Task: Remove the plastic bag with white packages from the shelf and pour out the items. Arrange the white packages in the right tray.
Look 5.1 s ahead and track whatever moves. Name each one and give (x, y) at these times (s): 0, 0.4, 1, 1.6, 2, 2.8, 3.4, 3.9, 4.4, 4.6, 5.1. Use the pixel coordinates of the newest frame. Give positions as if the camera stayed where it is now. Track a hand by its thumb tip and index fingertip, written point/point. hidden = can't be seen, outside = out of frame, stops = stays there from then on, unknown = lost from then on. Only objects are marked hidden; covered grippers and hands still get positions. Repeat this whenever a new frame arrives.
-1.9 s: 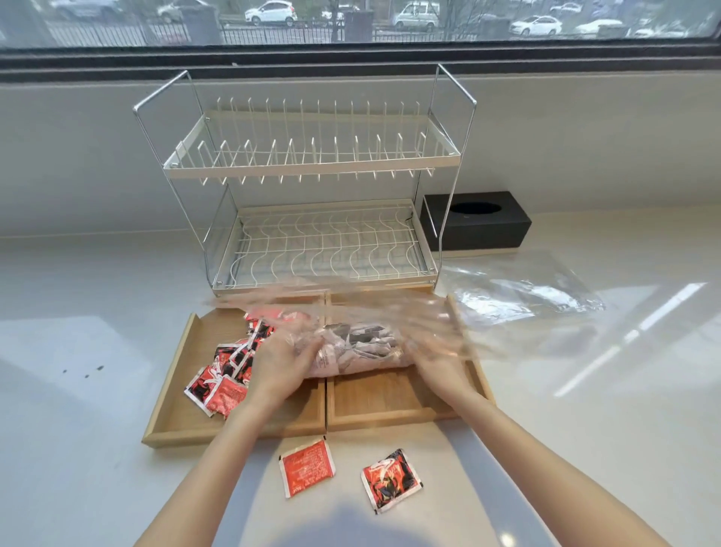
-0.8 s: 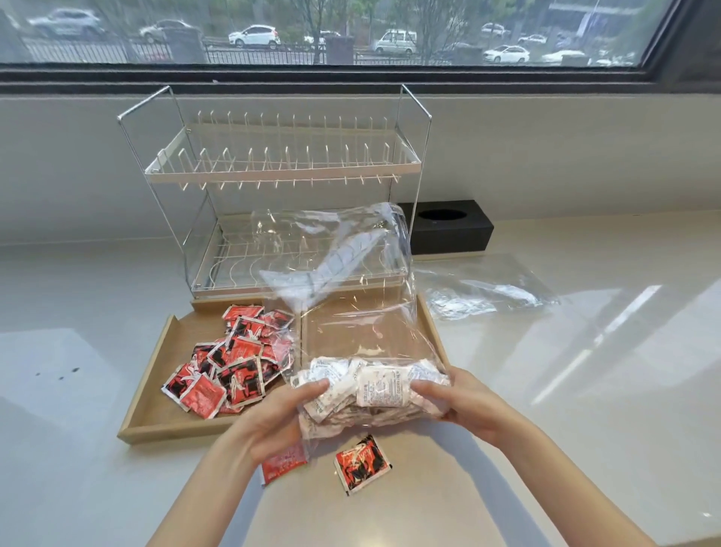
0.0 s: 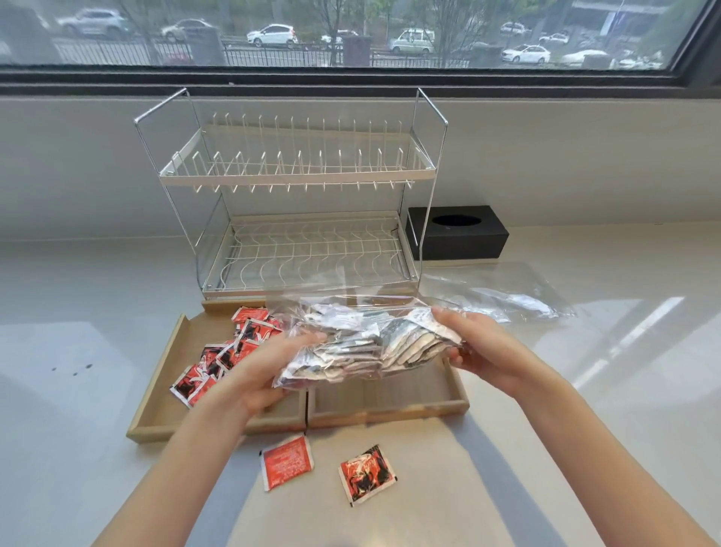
clear plastic bag: (360, 333) (377, 322) (377, 309) (379, 304) (383, 281) (349, 208) (338, 275) (338, 359) (341, 374) (338, 376) (347, 387)
bunch of white packets: (366, 344) (378, 326) (372, 312) (371, 319) (369, 332) (378, 354) stops
left hand: (331, 335)/(339, 336) (336, 337)/(346, 318) (328, 314)/(340, 311) (301, 279)/(310, 278) (290, 236)/(298, 225) (232, 153)/(252, 137) (226, 302)/(239, 261) (257, 428)/(262, 380) (253, 368)/(262, 383) (253, 361)/(264, 365) (262, 358)/(272, 358)
right hand: (428, 307)/(426, 323) (446, 292)/(446, 302) (452, 279)/(449, 292) (463, 272)/(464, 285) (486, 216)/(488, 223) (490, 121)/(487, 115) (443, 290)/(441, 252) (416, 421)/(408, 389) (398, 340)/(395, 348) (398, 350)/(398, 349) (419, 338)/(412, 337)

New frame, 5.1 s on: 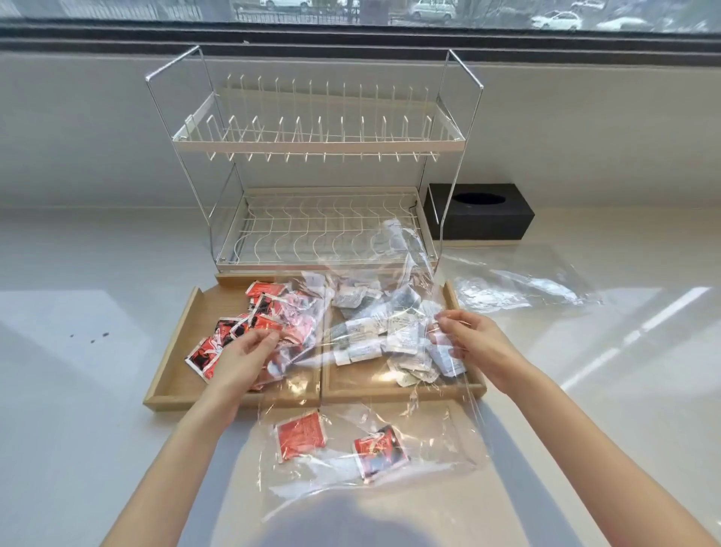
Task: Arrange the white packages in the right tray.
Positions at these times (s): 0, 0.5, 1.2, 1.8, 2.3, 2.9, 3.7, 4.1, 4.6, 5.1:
clear plastic bag: (363, 367) (369, 334) (365, 331) (377, 361) (398, 346) (505, 326) (551, 274) (519, 274) stops
left hand: (277, 333)/(287, 333) (280, 324)/(292, 305) (278, 313)/(292, 308) (276, 306)/(291, 297) (310, 302)/(318, 288) (412, 276)/(425, 268) (498, 259)/(459, 224) (484, 265)/(452, 233) (495, 268)/(472, 249) (498, 273)/(476, 250)
right hand: (438, 320)/(430, 318) (452, 307)/(449, 293) (458, 300)/(453, 299) (465, 299)/(447, 288) (499, 289)/(495, 283) (574, 313)/(567, 300) (599, 254)/(601, 253) (563, 259)/(562, 250) (545, 262)/(544, 236) (534, 273)/(532, 250)

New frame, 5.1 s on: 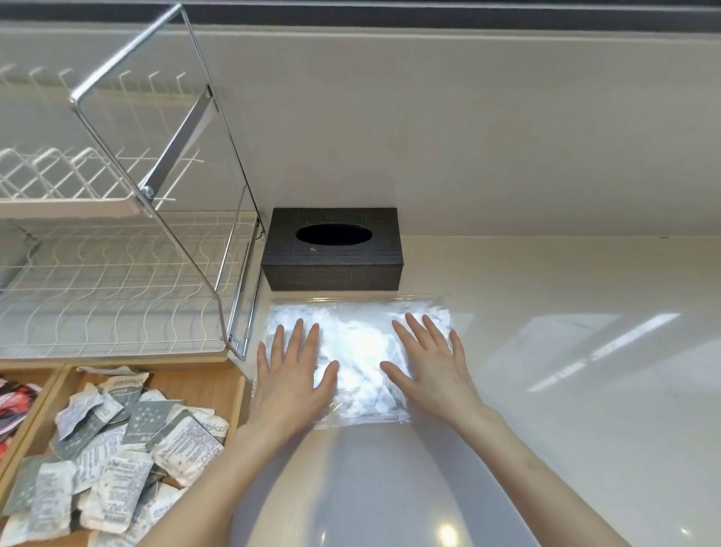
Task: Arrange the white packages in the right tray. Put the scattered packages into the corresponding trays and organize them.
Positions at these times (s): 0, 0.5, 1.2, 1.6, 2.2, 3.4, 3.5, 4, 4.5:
clear plastic bag: (358, 361) (354, 377) stops
left hand: (331, 357)/(312, 317) (320, 355)/(298, 308) (163, 543)/(134, 453) outside outside outside outside outside outside
right hand: (384, 360)/(395, 316) (388, 367)/(398, 310) outside/(233, 455) outside outside outside outside outside outside

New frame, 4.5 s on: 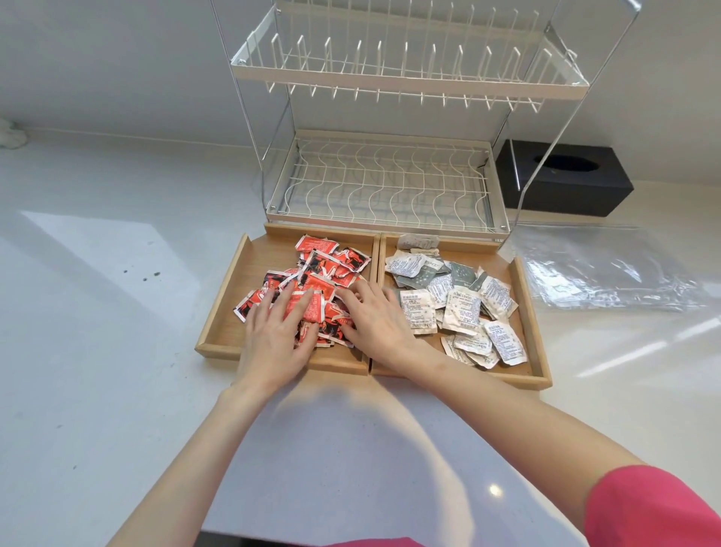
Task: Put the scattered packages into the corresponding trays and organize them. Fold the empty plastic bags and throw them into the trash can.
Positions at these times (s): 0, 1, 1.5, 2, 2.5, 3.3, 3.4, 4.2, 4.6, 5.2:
clear plastic bag: (606, 267) (606, 267) (606, 267) (606, 267) (604, 262) (639, 274) (651, 289) (650, 328) (662, 344) (670, 355)
clear plastic bag: hidden hidden hidden hidden hidden (641, 276) (653, 291) (653, 328) (665, 344) (675, 356)
left hand: (313, 321)/(310, 286) (427, 319)/(417, 268) (555, 316)/(550, 263) (601, 310)/(602, 260) (585, 315)/(584, 277) (647, 300)/(643, 313) (651, 306)/(636, 315) (631, 323)/(623, 301) (648, 321)/(626, 311) (638, 334)/(622, 320)
right hand: (342, 318)/(338, 286) (456, 315)/(463, 261) (583, 325)/(590, 273) (649, 317)/(632, 269) (636, 290)/(615, 266) (659, 323)/(632, 305) (657, 338)/(632, 323) (715, 311)/(678, 304) (707, 325)/(689, 330) outside/(720, 342)

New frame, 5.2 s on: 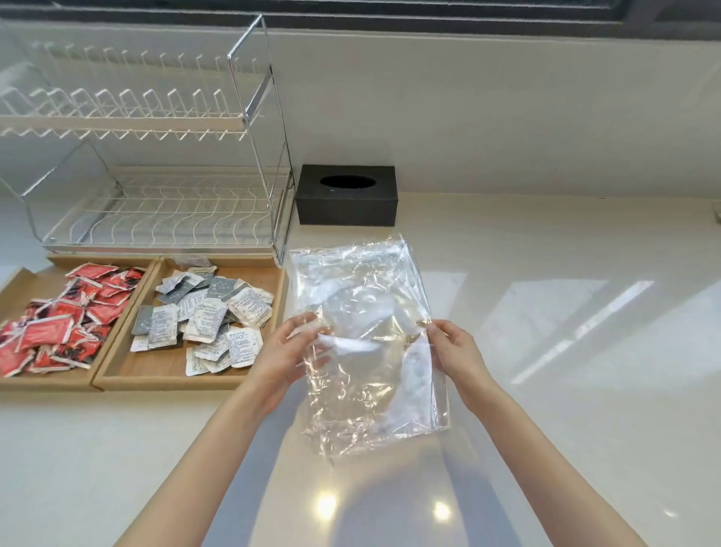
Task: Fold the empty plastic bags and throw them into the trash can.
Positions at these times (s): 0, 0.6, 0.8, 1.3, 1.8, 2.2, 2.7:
clear plastic bag: (367, 344) (275, 408) (209, 471) outside outside outside outside
clear plastic bag: (367, 344) (275, 407) (210, 469) outside outside outside outside
left hand: (321, 327)/(322, 316) (216, 412)/(213, 372) (139, 469)/(140, 426) outside outside outside outside
right hand: (426, 324)/(414, 328) (339, 375)/(330, 376) (284, 425)/(282, 419) outside outside outside outside

